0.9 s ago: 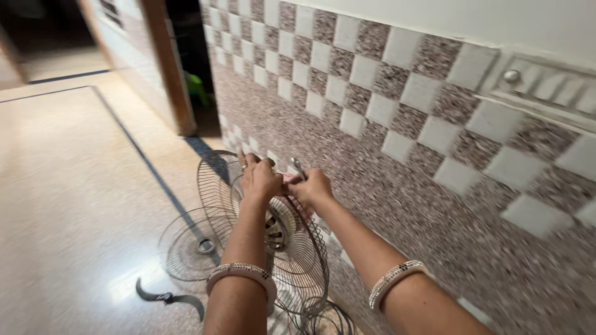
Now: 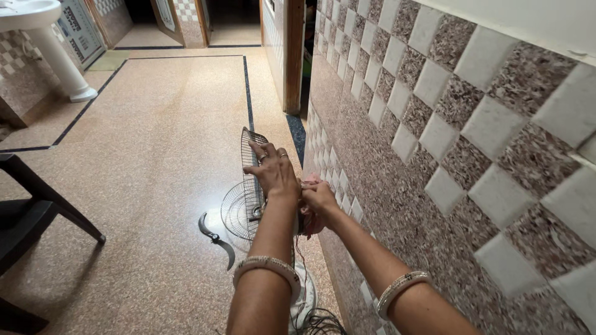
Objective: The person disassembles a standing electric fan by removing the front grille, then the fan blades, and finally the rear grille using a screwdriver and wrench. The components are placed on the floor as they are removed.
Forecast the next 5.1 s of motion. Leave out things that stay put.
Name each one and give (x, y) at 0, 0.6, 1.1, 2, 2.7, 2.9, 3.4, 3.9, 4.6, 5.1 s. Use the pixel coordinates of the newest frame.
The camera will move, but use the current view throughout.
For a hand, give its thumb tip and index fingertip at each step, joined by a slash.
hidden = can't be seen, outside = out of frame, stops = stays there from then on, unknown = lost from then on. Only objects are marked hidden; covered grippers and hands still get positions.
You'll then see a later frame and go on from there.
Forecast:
standing fan with black wire rear grille: (265, 191) (265, 198) (263, 200) (253, 208) (248, 220) (239, 224) (234, 224) (239, 226) (239, 232) (234, 227)
left hand: (297, 187)/(272, 159) (277, 169)/(269, 162) (271, 175)/(261, 163) (259, 176)/(251, 169) (259, 187)/(254, 164) (267, 207)/(259, 179) (273, 221)/(271, 217) (266, 219)/(266, 221) (264, 218)/(273, 224) (261, 216)/(267, 223)
right hand: (302, 195)/(298, 199) (287, 198)/(285, 198) (277, 199)/(271, 195) (264, 194)/(263, 194) (272, 198)/(278, 211) (278, 209)/(273, 201) (274, 214)/(269, 213) (272, 217)/(270, 212) (268, 221)/(265, 214) (271, 224)/(267, 224)

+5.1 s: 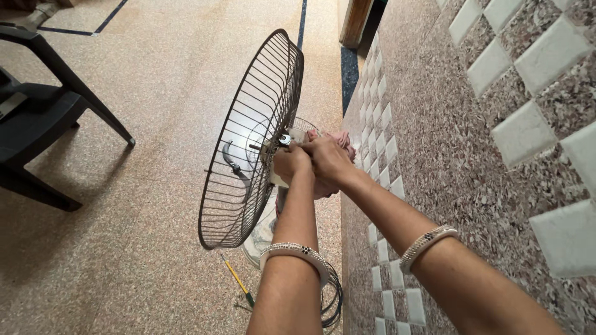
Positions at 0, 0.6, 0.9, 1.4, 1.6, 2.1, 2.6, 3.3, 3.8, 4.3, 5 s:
silver open-ended wrench: (297, 143) (293, 143) (294, 144) (293, 145) (292, 147) (294, 151) (299, 144) (293, 147) (295, 140) (296, 130) (305, 141)
left hand: (292, 143)/(297, 153) (289, 140)/(295, 152) (291, 140)/(294, 152) (293, 140)/(292, 154) (296, 141)/(289, 156) (304, 150)/(301, 154) (309, 147)/(305, 151) (303, 150)/(301, 158) (304, 141)/(304, 157) (301, 132)/(298, 152) (307, 134)/(297, 160)
right hand: (300, 153)/(296, 152) (306, 162)/(294, 146) (308, 159)/(294, 141) (301, 152)/(290, 138) (305, 160)/(295, 145) (310, 160)/(312, 139) (321, 146)/(310, 155) (304, 148)/(294, 152) (306, 162)/(305, 145) (311, 142)/(317, 135) (323, 153)/(326, 146)

